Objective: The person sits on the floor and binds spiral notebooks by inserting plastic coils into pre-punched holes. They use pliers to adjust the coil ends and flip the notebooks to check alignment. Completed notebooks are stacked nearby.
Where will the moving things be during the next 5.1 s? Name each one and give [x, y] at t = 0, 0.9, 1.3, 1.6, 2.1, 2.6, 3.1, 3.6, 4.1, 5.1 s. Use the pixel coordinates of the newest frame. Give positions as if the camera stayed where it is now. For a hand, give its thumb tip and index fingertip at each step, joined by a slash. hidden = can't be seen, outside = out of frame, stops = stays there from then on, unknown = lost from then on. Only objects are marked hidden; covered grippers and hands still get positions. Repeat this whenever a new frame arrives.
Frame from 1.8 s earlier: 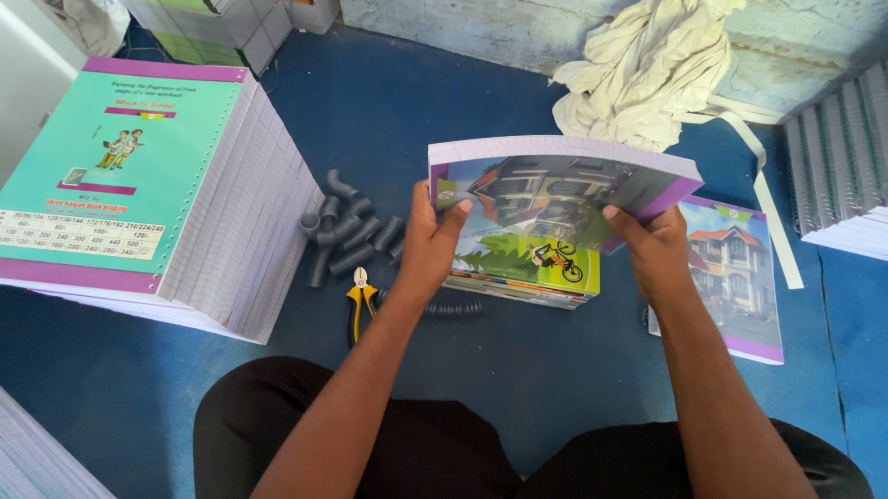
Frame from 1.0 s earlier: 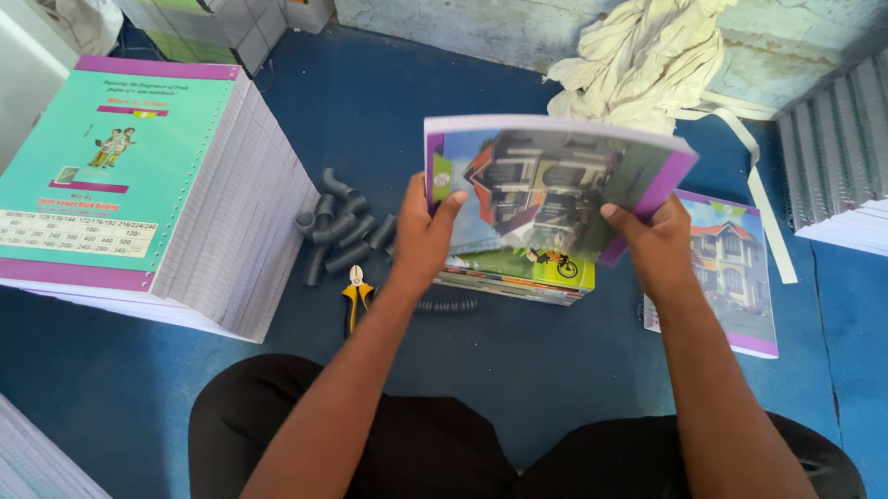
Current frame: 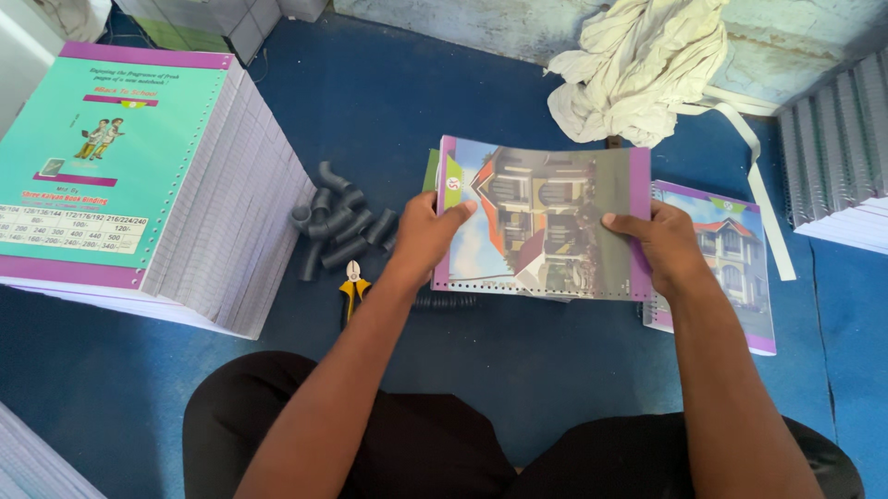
unbound punched notebook with house cover: [541, 219] [532, 227] [527, 232] stops
grey plastic spiral coil: [437, 301] [437, 301] [437, 301] [437, 301] [437, 301] [431, 306] [439, 339] [502, 324] [503, 303] [485, 287]
left hand: [470, 204]/[469, 204] [469, 219]/[436, 215] [464, 210]/[436, 229] [463, 214]/[441, 242] [401, 263]/[389, 262] [436, 331]/[421, 289] [481, 348]/[478, 320] [526, 335]/[510, 299] [529, 314]/[519, 265] [511, 286]/[510, 259]
right hand: [609, 219]/[610, 210] [591, 231]/[599, 223] [595, 217]/[610, 224] [594, 214]/[609, 227] [615, 205]/[633, 209] [609, 220]/[634, 203] [599, 227]/[613, 208] [560, 269]/[562, 274] [530, 277]/[525, 283] [529, 274]/[523, 284]

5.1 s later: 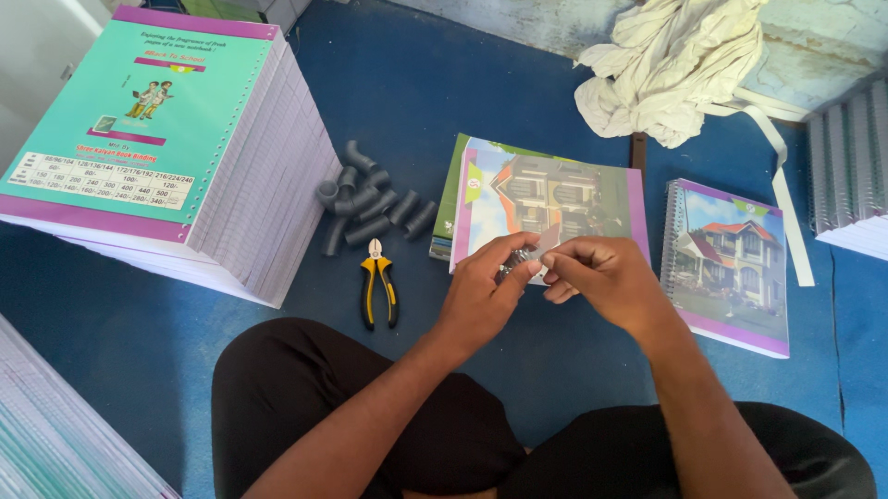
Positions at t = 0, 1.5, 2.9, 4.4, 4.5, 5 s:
grey plastic spiral coil: [511, 265] [472, 283] [479, 262] [476, 257] [461, 253] [442, 270]
left hand: [536, 264]/[536, 240] [511, 230]/[516, 239] [491, 278]/[503, 260] [488, 264]/[499, 233] [488, 262]/[485, 213] [480, 278]/[479, 235]
right hand: [552, 257]/[545, 267] [539, 256]/[529, 251] [517, 263]/[505, 284] [508, 262]/[503, 281] [507, 266]/[506, 262] [496, 265]/[485, 261]

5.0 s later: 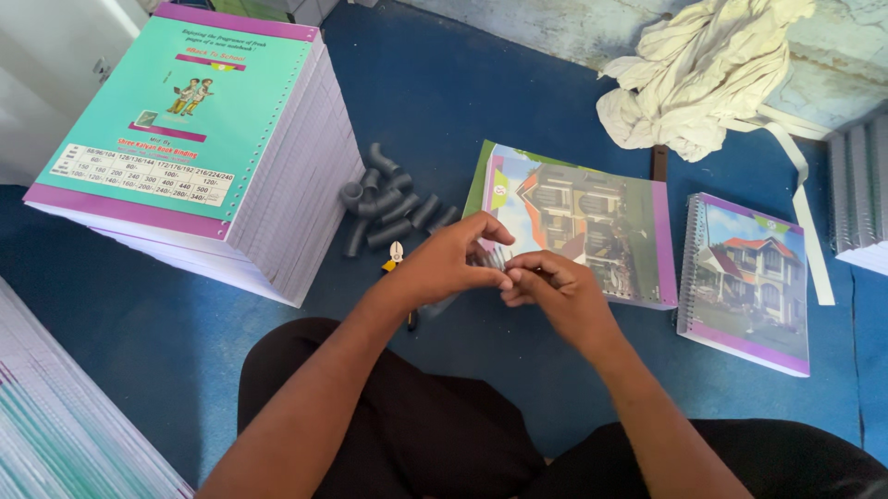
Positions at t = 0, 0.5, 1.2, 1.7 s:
left hand: [507, 285]/[505, 242] [491, 278]/[491, 253] [472, 290]/[470, 275] [471, 287]/[469, 280]
right hand: [520, 272]/[509, 268] [507, 276]/[493, 276] [487, 289]/[474, 289] [486, 286]/[473, 291]

